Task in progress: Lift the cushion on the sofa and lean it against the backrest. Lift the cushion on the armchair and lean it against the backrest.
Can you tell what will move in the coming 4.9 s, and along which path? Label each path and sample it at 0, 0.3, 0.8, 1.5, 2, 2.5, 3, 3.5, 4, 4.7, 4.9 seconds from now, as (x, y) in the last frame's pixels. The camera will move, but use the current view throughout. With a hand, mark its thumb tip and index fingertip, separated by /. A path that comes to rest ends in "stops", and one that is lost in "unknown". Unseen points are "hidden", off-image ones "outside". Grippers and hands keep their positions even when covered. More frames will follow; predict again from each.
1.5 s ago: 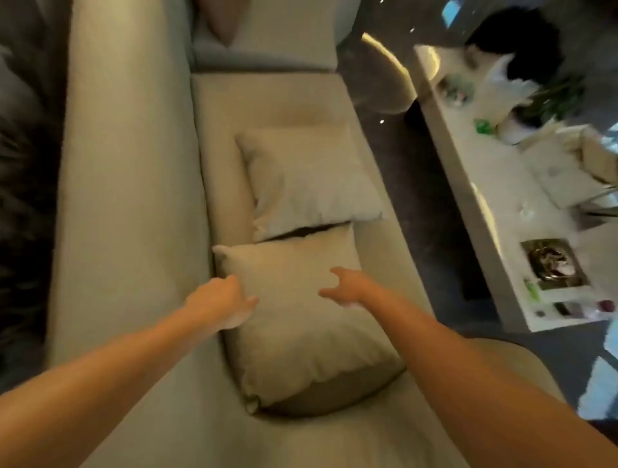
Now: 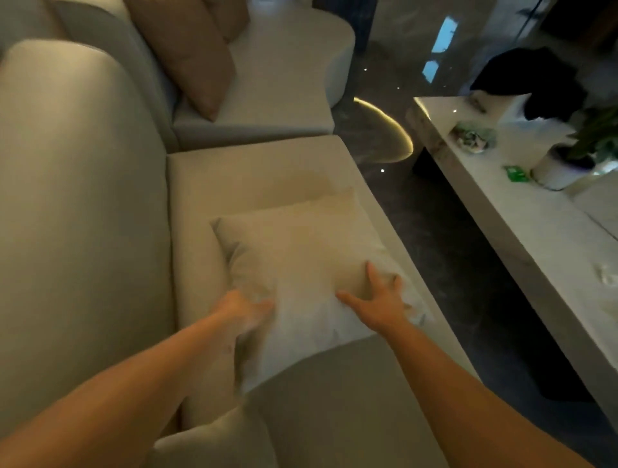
beige square cushion: (309, 280) (307, 276) (157, 256) (151, 224) stops
beige sofa section with curved armrest: (251, 376) (251, 376) (251, 376) (251, 376) outside outside (254, 405) (226, 414) (218, 439) stops
left hand: (274, 297)/(255, 308) (277, 292)/(260, 292) (119, 257)/(96, 254) unknown
right hand: (338, 291)/(368, 263) (345, 294)/(374, 270) (214, 265)/(233, 280) outside unknown

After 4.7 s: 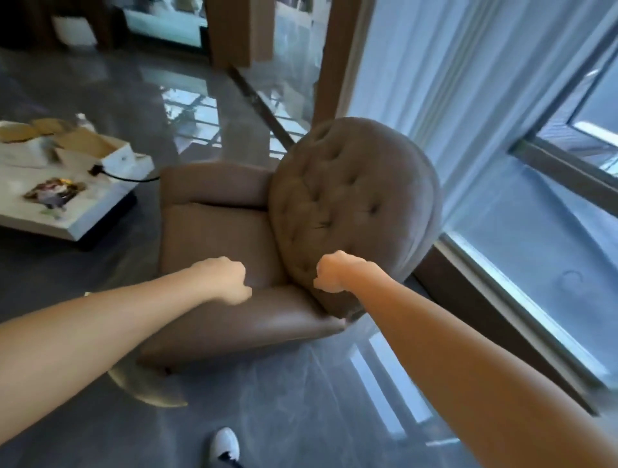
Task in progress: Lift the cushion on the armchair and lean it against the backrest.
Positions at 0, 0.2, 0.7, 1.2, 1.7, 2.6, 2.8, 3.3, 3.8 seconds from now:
brown tufted armchair: (280, 246) (280, 246) (280, 246) (343, 179) (364, 169) (377, 184) (375, 189) (378, 194) (392, 188)
left hand: (249, 287)/(234, 290) (295, 252)/(283, 253) (347, 165)/(334, 167) (398, 166)/(363, 176) (419, 193)/(384, 188) (423, 226)/(383, 221) (414, 237)/(379, 232) (399, 258)/(373, 255) (408, 222)/(409, 236)
right hand: (316, 279)/(324, 272) (354, 250)/(358, 248) (373, 157)/(369, 146) (370, 158)/(356, 152) (385, 166)/(371, 158) (399, 194)/(382, 184) (400, 198)/(381, 190) (404, 210)/(383, 205) (403, 197)/(390, 196)

